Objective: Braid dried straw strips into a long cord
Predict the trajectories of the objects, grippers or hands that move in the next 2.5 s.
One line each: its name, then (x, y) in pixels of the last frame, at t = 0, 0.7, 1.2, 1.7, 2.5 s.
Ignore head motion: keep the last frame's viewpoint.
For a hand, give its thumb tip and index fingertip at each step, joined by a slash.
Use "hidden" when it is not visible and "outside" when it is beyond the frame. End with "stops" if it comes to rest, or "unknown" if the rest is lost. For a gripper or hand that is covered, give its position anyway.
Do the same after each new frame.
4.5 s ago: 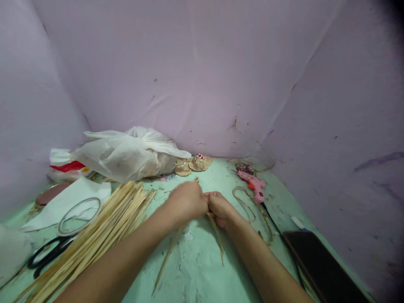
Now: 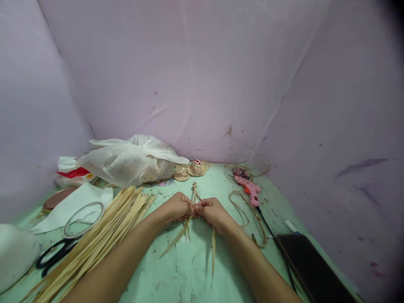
partly braided straw strips: (193, 207) (189, 209) (196, 199) (195, 207) (194, 208)
left hand: (193, 213)/(193, 217) (190, 212)/(190, 216) (203, 223)/(203, 221) (198, 211)/(198, 215) (195, 215)/(195, 213)
right hand: (194, 209)/(193, 213) (194, 209)/(195, 214) (199, 212)/(198, 212) (195, 210)/(195, 213) (191, 234)/(188, 229)

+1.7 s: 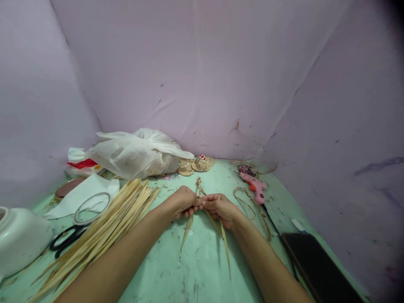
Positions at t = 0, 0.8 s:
right hand: (199, 204)/(199, 207) (194, 227)/(191, 222)

